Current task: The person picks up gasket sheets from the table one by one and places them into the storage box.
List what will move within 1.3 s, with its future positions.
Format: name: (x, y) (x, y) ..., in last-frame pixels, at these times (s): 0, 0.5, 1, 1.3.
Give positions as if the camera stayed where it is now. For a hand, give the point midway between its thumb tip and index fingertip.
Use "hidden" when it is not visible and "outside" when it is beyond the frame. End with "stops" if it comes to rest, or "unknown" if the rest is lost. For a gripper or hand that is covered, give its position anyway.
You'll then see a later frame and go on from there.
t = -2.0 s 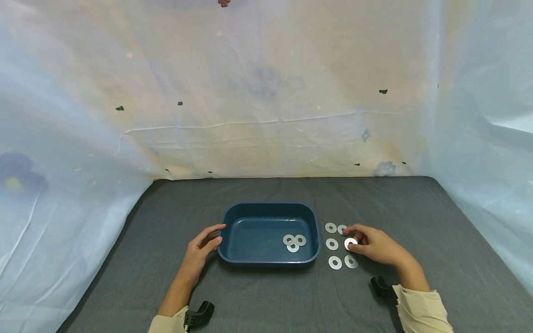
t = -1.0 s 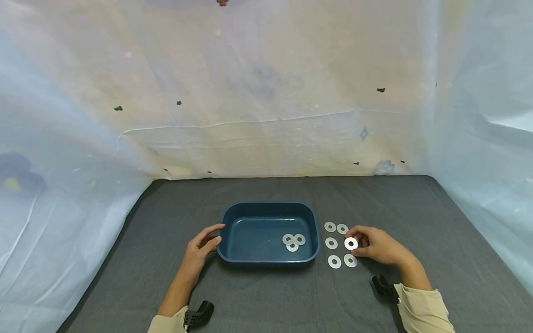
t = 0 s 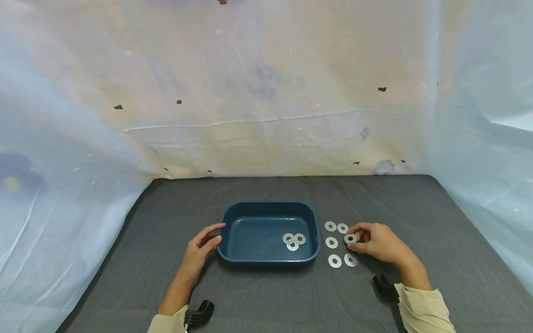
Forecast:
silver ring gasket: (351, 239) (350, 234) (339, 228) (327, 230)
right hand: (345, 242) (345, 236) (334, 231) (321, 233)

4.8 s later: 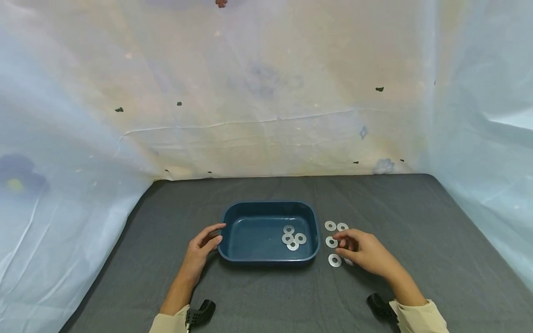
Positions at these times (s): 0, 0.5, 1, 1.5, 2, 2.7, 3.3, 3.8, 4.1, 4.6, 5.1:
silver ring gasket: (350, 260) (350, 260) (352, 259) (353, 259) (353, 257) (352, 257) (353, 257) (351, 251) (350, 244) (340, 234) (326, 225)
right hand: (332, 246) (344, 259) (347, 261) (347, 261) (345, 258) (347, 261) (348, 262) (347, 255) (345, 249) (336, 239) (322, 229)

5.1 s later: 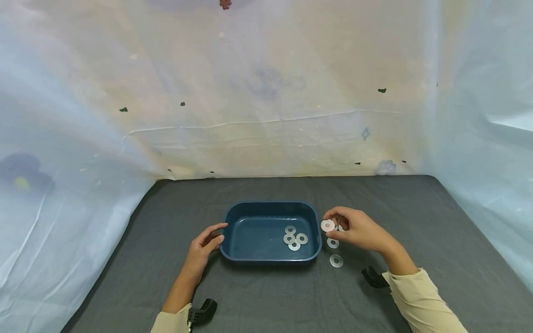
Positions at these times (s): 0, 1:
silver ring gasket: (327, 226) (312, 218)
right hand: (323, 230) (307, 221)

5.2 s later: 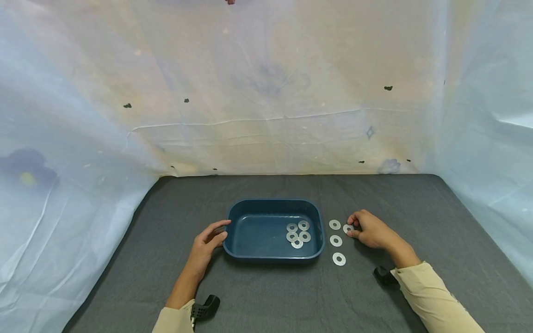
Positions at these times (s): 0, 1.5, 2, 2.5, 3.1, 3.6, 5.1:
silver ring gasket: (349, 229) (348, 228) (349, 228) (349, 230) (349, 228) (346, 224) (324, 230)
right hand: (346, 231) (342, 229) (345, 231) (344, 233) (345, 231) (342, 227) (320, 234)

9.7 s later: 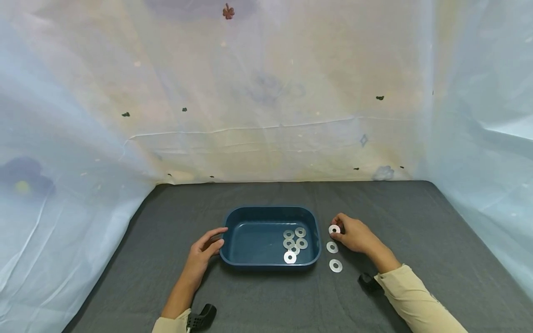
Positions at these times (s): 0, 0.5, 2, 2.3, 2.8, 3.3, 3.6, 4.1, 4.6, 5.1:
silver ring gasket: (335, 230) (335, 230) (337, 228) (336, 227) (335, 224) (332, 224) (330, 224) (324, 224) (319, 230) (313, 234)
right hand: (329, 232) (329, 232) (332, 231) (331, 229) (331, 226) (328, 226) (325, 226) (319, 228) (314, 233) (308, 237)

